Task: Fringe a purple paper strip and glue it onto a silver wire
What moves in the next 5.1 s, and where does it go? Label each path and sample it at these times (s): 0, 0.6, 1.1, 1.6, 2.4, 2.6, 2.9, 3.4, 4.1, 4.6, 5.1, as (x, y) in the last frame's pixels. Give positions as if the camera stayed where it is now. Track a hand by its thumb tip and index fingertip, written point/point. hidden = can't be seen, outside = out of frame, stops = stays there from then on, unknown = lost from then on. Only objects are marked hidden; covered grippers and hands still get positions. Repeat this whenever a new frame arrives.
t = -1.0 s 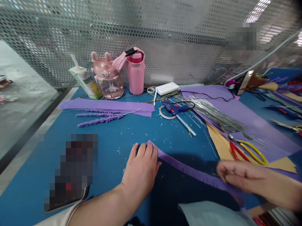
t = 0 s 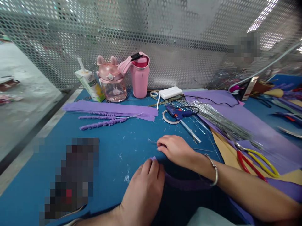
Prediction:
fringed purple paper strip: (196, 185) (192, 180) (191, 183) (192, 181) (200, 167) (207, 174) (208, 170) (205, 181) (194, 176) stops
thin silver wire: (185, 148) hidden hidden hidden hidden hidden hidden hidden hidden hidden (193, 150)
left hand: (153, 175)/(162, 163) (157, 174)/(162, 168) (160, 175)/(163, 167) (162, 174)/(165, 161) (159, 171)/(170, 154) (161, 154)/(166, 148) (158, 154)/(163, 147) (170, 174)/(166, 151) (169, 171)/(164, 150) (183, 194)/(179, 163) (168, 170)/(164, 150)
right hand: (159, 146)/(159, 149) (151, 136)/(148, 139) (150, 135)/(147, 139) (153, 135)/(150, 139) (199, 153)/(190, 146) (215, 176)/(206, 169) (216, 179)/(214, 163) (210, 167)/(207, 162) (170, 146)/(167, 149) (170, 144)/(163, 144) (176, 144)/(173, 146)

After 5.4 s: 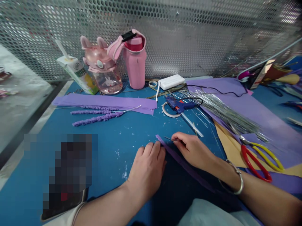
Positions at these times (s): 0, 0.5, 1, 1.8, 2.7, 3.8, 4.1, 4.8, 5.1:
left hand: (162, 159)/(164, 152) (163, 153)/(164, 155) (169, 165)/(169, 147) (177, 172)/(169, 148) (178, 172)/(172, 149) (168, 170)/(168, 146) (172, 166)/(170, 149) (166, 160)/(166, 141) (173, 165)/(168, 144)
right hand: (176, 141)/(172, 142) (176, 142)/(172, 143) (175, 141)/(170, 141) (169, 137)/(163, 137) unknown

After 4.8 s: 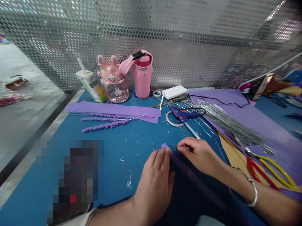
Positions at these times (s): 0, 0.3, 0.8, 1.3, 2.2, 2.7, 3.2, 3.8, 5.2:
thin silver wire: (198, 154) (201, 160) (197, 163) (202, 171) stops
blue hot glue gun: (181, 114) (181, 114) (181, 114) (180, 114) (191, 118) (200, 109) (198, 131) (190, 141) (190, 144)
left hand: (170, 170)/(170, 150) (177, 175)/(172, 153) (179, 175)/(173, 152) (180, 177)/(173, 153) (180, 177)/(173, 153) (179, 177)/(172, 153) (180, 176)/(173, 153) (179, 176)/(179, 154) (180, 177)/(175, 156)
right hand: (179, 147)/(178, 151) (176, 147)/(173, 151) (174, 150)/(170, 155) (189, 118)/(180, 110) (185, 127)/(192, 114) (192, 113)/(191, 118) (192, 135)/(187, 137) (186, 149)/(182, 151) (191, 150)/(193, 149)

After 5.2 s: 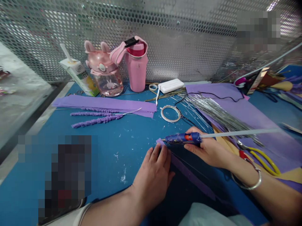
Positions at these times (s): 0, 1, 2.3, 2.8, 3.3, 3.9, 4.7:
thin silver wire: (196, 168) (196, 168) (196, 168) (196, 167) (195, 164) (192, 159) (200, 159)
blue hot glue gun: (185, 139) (185, 140) (176, 112) (179, 113) stops
left hand: (175, 170)/(170, 151) (174, 171)/(171, 151) (174, 171)/(171, 151) (174, 170)/(171, 151) (173, 170)/(170, 152) (173, 171)/(170, 152) (160, 156)/(152, 138)
right hand: (186, 144)/(188, 143) (186, 145)/(188, 143) (185, 115)/(175, 109) (178, 154)/(175, 155) (179, 153)/(179, 157) (179, 152)/(168, 144) (181, 151)/(169, 143)

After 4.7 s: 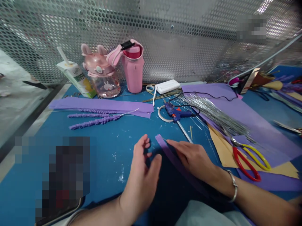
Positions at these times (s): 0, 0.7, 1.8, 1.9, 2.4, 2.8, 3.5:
fringed purple paper strip: (188, 175) (189, 180) (189, 183) (190, 184) (190, 192) (197, 186) (197, 186)
left hand: (157, 154)/(149, 137) (159, 151)/(164, 148) (161, 146)/(160, 143) (163, 146)/(158, 141) (167, 153)/(161, 143) (165, 163)/(164, 145) (164, 158)/(162, 148)
right hand: (177, 150)/(166, 142) (178, 153)/(169, 150) (178, 155)/(170, 152) (177, 154)/(170, 151) (171, 156)/(169, 158) (167, 154)/(173, 158) (169, 154)/(175, 159)

